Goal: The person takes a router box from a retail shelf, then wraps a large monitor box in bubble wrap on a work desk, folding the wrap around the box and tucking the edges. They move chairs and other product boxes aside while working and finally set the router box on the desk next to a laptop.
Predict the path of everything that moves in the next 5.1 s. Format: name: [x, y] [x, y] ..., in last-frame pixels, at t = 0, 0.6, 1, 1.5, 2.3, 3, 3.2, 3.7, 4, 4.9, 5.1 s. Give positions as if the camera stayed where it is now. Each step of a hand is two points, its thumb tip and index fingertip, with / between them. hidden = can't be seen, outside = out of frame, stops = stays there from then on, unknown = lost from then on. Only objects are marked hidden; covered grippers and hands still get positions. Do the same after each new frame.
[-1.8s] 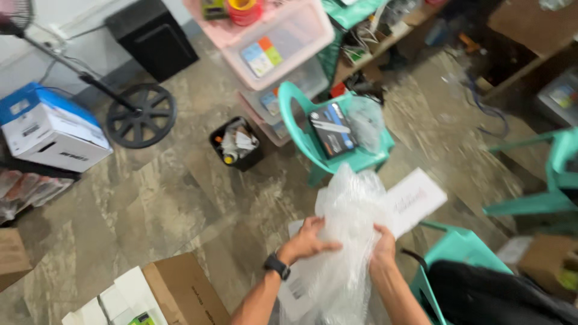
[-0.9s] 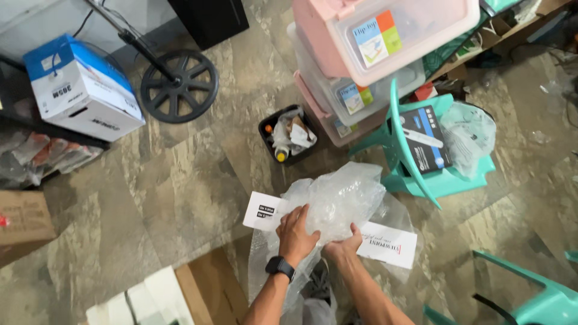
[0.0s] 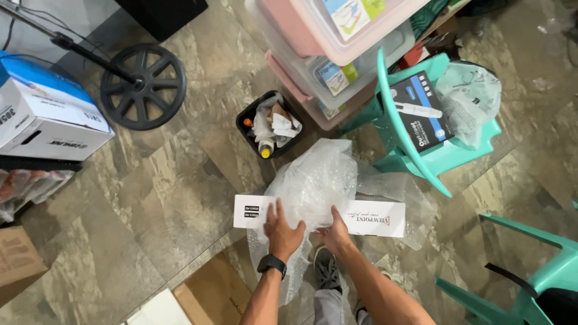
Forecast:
clear bubble wrap sheet: [307, 194] [304, 211] stops
teal plastic chair: [533, 284] [533, 284] [533, 284] [533, 284] [533, 284] outside outside outside outside outside outside
left hand: [302, 222]/[279, 199] [322, 225]/[299, 204] [450, 193]/[452, 173] [508, 177]/[503, 167] [573, 246]/[565, 238] outside outside outside outside outside outside
right hand: [334, 205]/[322, 210] [363, 224]/[358, 225] [451, 214]/[446, 212] [547, 195]/[536, 194] outside outside outside outside outside outside outside

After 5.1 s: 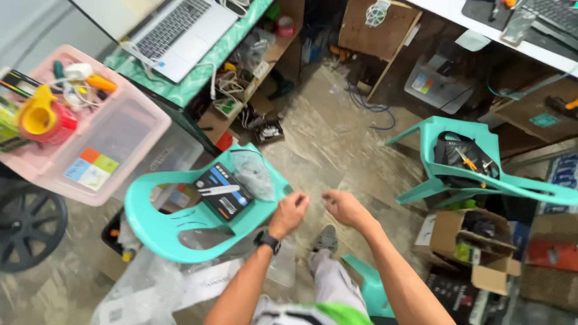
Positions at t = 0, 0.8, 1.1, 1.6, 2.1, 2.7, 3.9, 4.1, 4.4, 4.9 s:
left hand: [308, 199]/[307, 198] [385, 59]/[384, 60] [408, 26]/[406, 30] [467, 12]/[466, 14] [470, 39]/[459, 28] [429, 3]/[425, 5] [213, 61]/[212, 63] [186, 78]/[184, 79] [199, 93]/[193, 93] [219, 108]/[211, 104]
right hand: [324, 204]/[320, 192] [401, 66]/[401, 62] [420, 40]/[420, 37] [475, 20]/[475, 22] [495, 4]/[498, 1] outside [241, 53]/[237, 52] [229, 63]/[220, 60] [229, 81]/[217, 73] [237, 91]/[226, 83]

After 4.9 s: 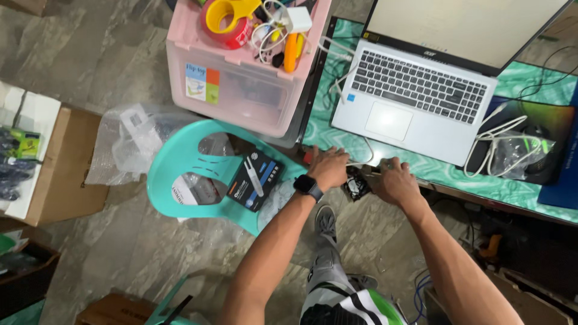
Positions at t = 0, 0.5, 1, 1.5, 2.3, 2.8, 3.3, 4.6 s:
left hand: [341, 171]/[346, 156] [347, 175]/[350, 154] [348, 170]/[351, 155] [347, 159]/[349, 149] [274, 47]/[272, 42] outside [340, 0]/outside outside
right hand: [372, 183]/[382, 164] [371, 187]/[384, 162] [371, 181]/[387, 159] [370, 178]/[381, 156] [371, 186]/[381, 154] [378, 187]/[384, 163] [431, 180]/[432, 173] outside

